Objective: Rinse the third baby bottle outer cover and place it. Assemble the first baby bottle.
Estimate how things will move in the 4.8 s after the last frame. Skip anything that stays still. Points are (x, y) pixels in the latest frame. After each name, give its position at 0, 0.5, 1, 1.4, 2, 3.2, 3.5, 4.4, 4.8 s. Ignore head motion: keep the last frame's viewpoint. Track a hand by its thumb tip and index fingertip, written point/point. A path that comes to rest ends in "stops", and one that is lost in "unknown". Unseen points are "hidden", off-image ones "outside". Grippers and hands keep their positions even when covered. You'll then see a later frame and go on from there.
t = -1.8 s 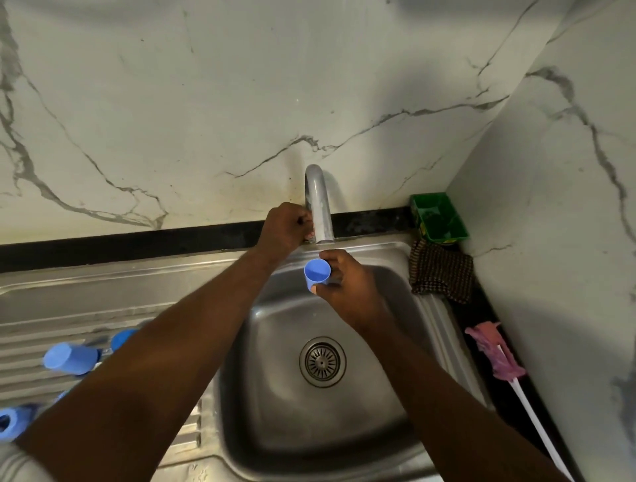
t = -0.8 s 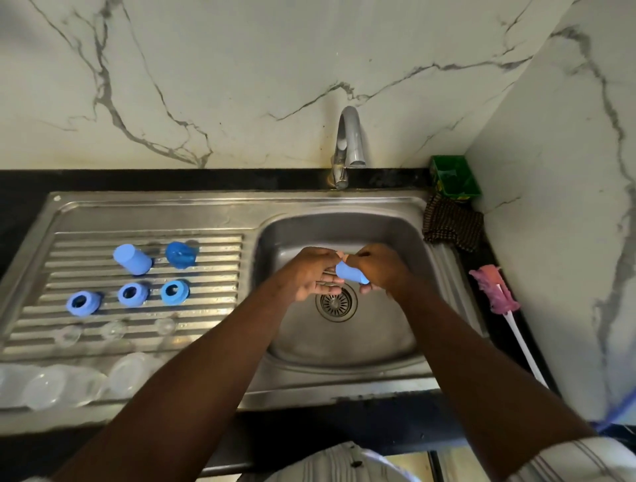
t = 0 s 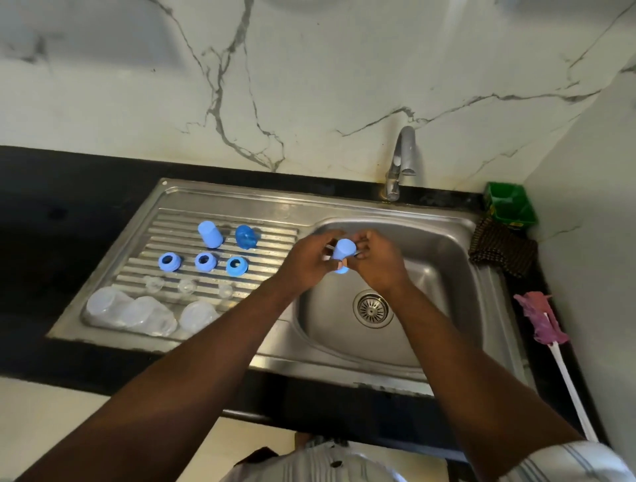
light blue bottle cover: (343, 252) (265, 239) (160, 220) (171, 233) (154, 233) stops
sky blue screw ring: (237, 265) (237, 265) (237, 265) (237, 265) (237, 265) (237, 265) (237, 265) (233, 245) (229, 224)
clear bottle nipple: (227, 289) (227, 289) (227, 289) (227, 289) (227, 289) (215, 254) (223, 239) (213, 238) (228, 227)
left hand: (348, 262)/(344, 236) (267, 251)/(267, 231) (152, 228)/(159, 209) (163, 242)/(169, 223) (134, 216)/(134, 204) (205, 263)/(208, 257) (210, 248)/(217, 234) (192, 243)/(194, 229) (217, 225)/(217, 219)
right hand: (344, 264)/(351, 245) (276, 246)/(274, 228) (208, 221)/(206, 211) (221, 228)/(221, 221) (226, 245)/(218, 245) (218, 258)/(212, 255) (229, 238)/(222, 235) (230, 255)/(234, 247) (224, 233)/(230, 217)

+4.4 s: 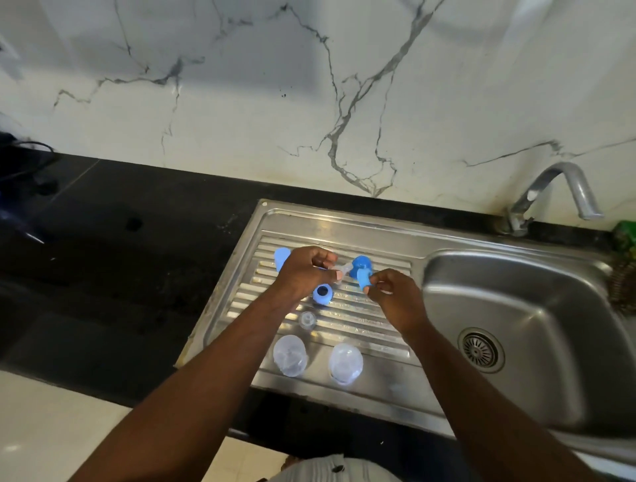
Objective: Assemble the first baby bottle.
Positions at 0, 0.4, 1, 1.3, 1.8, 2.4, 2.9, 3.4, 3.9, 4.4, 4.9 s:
sky blue screw ring: (364, 278) (380, 261) (385, 276) (386, 265) (387, 261) (383, 264) (386, 250) (387, 245) (386, 253) (391, 248) (388, 253)
clear bottle nipple: (344, 269) (366, 261) (395, 271) (397, 263) (395, 262) (390, 265) (398, 250) (397, 246) (394, 252) (402, 248) (398, 254)
left hand: (339, 278)/(335, 262) (372, 262)/(369, 255) (387, 269)/(377, 233) (396, 261)/(384, 237) (388, 262)/(384, 247) (382, 257)/(384, 243) (391, 257)/(390, 234) (400, 252)/(401, 239) (400, 268)/(394, 247) (404, 268)/(402, 235) (412, 270)/(400, 243)
right hand: (365, 290)/(372, 283) (382, 272)/(388, 255) (385, 284)/(392, 268) (403, 266)/(400, 261) (408, 260)/(404, 261) (401, 267)/(393, 263) (405, 259)/(403, 240) (412, 250)/(405, 243) (403, 254)/(399, 241) (407, 249)/(409, 241) (403, 252)/(406, 247)

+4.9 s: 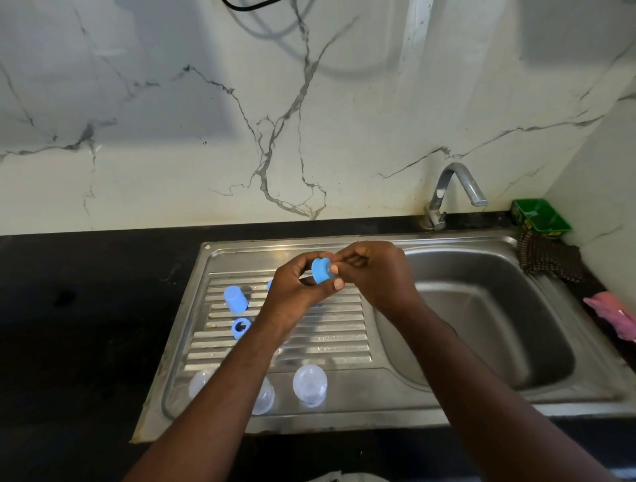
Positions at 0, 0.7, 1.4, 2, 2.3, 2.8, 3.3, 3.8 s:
sky blue screw ring: (322, 269) (329, 268) (325, 256) (324, 262) (326, 257) (324, 263) (330, 293) (333, 347)
clear bottle nipple: (333, 268) (340, 265) (341, 247) (342, 257) (340, 255) (338, 259) (347, 291) (348, 343)
left hand: (344, 280)/(331, 258) (344, 286)/(329, 249) (329, 259)/(326, 243) (339, 274)/(334, 258) (342, 274)/(326, 246) (333, 265)/(335, 260) (323, 276)/(329, 295) (329, 401)/(312, 347)
right hand: (334, 266)/(335, 261) (342, 266)/(343, 261) (345, 256)/(338, 235) (341, 266)/(335, 251) (339, 257)/(338, 247) (346, 263)/(342, 249) (333, 311)/(325, 280) (335, 360)/(330, 333)

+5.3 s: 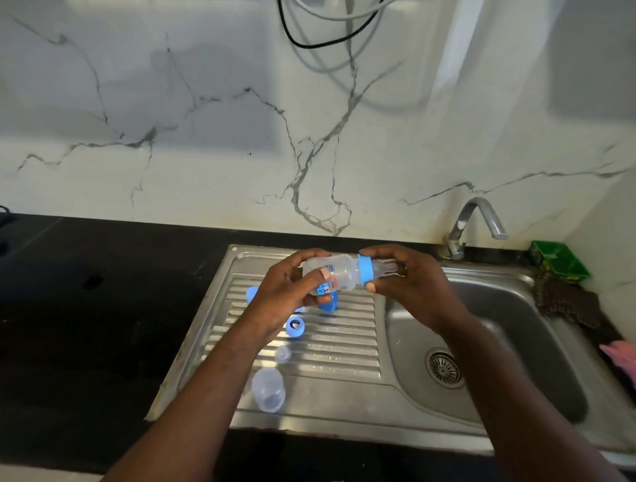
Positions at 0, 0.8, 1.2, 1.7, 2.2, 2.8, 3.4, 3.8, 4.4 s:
dark blue domed bottle cover: (329, 304) (329, 304) (329, 304) (329, 304) (329, 304) (326, 298) (360, 256) (377, 266) (386, 264)
sky blue screw ring: (366, 270) (357, 271) (358, 267) (353, 267) (316, 261) (298, 263) (319, 260) (356, 268) (370, 266)
clear bottle nipple: (385, 268) (378, 270) (377, 268) (374, 266) (334, 256) (312, 258) (335, 259) hidden hidden
clear printed baby bottle: (331, 273) (320, 273) (320, 269) (316, 266) (291, 267) (273, 272) (291, 264) (327, 268) (340, 267)
left hand: (326, 275)/(328, 258) (322, 272)/(324, 260) (324, 268)/(327, 256) (322, 274)/(324, 255) (311, 281)/(297, 263) (284, 273)/(281, 273) (291, 255)/(293, 258) (330, 256)/(328, 262) (345, 258)/(342, 258)
right hand: (367, 287)/(365, 258) (386, 234)/(375, 250) (370, 239)/(361, 256) (353, 278)/(356, 260) (331, 253)/(332, 248) (332, 309)/(323, 285) (365, 274)/(367, 247) (381, 285)/(380, 253) (385, 284)/(383, 249)

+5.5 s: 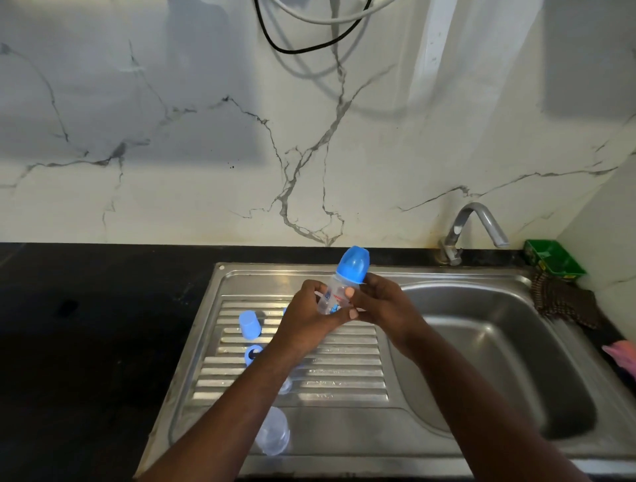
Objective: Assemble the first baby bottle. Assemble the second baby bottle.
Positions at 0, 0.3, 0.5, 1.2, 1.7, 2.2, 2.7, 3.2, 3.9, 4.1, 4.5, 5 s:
dark blue domed bottle cover: (355, 262) (350, 262) (346, 267) (337, 258) stops
sky blue screw ring: (350, 275) (347, 274) (345, 276) (336, 266) stops
clear printed baby bottle: (337, 294) (337, 292) (342, 287) (334, 277) stops
clear bottle nipple: (285, 386) (285, 386) (285, 386) (285, 386) (285, 386) (285, 381) (295, 340) (271, 329) (272, 314) (272, 317) (295, 314) (285, 323)
periwinkle blue screw ring: (294, 352) (294, 352) (294, 352) (294, 352) (294, 352) (294, 352) (294, 352) (294, 353) (292, 308) (284, 315) (282, 314) (276, 325)
left hand: (358, 307)/(331, 289) (336, 308)/(324, 283) (308, 292)/(311, 280) (291, 287)/(294, 281) (269, 312)/(270, 309) (256, 333)/(262, 325) (292, 348)/(289, 342) (271, 335)/(266, 341) (263, 320)/(260, 306) (273, 326)/(269, 304) (273, 327)/(275, 309) (273, 322)/(280, 322)
right hand: (345, 290)/(341, 281) (336, 292)/(346, 276) (340, 290)/(348, 269) (332, 279)/(343, 264) (310, 332)/(305, 328) (291, 375)/(281, 374) (298, 332)/(298, 338) (300, 364)/(293, 353) (289, 325)/(291, 297) (285, 335)/(284, 302) (283, 332)/(290, 307) (290, 325)/(284, 319)

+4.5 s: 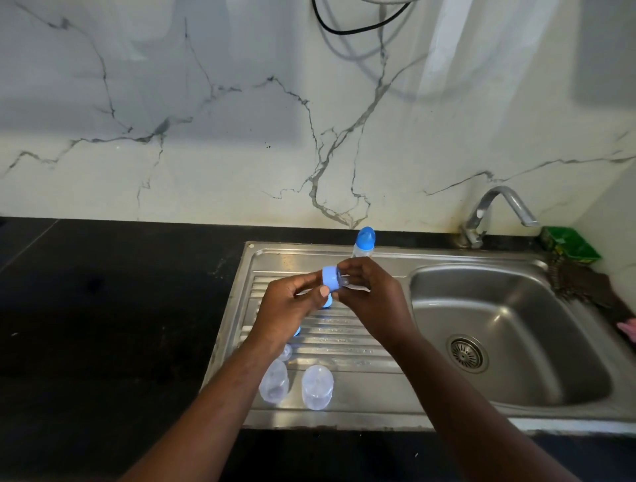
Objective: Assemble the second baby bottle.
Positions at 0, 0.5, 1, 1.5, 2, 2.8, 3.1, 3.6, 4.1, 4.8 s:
clear bottle nipple: (344, 278) (334, 287) (330, 289) (334, 289) (346, 279) (350, 278) (360, 283) (349, 275) (333, 271) (307, 238)
periwinkle blue screw ring: (331, 278) (326, 289) (321, 289) (327, 290) (335, 278) (338, 279) (346, 285) (335, 285) (326, 280) (307, 255)
left hand: (327, 288)/(327, 273) (326, 284)/(330, 285) (322, 283)/(326, 291) (324, 283)/(332, 289) (340, 295)/(331, 264) (349, 287)/(343, 270) (356, 290)/(353, 275) (332, 265)/(345, 280) (327, 268)/(337, 274) (290, 240)/(325, 258)
right hand: (336, 293)/(343, 270) (342, 287)/(337, 281) (341, 292)/(331, 279) (344, 289)/(338, 286) (347, 281)/(346, 270) (355, 282)/(352, 270) (365, 283)/(358, 273) (350, 282)/(343, 265) (341, 271)/(336, 261) (333, 242)/(323, 233)

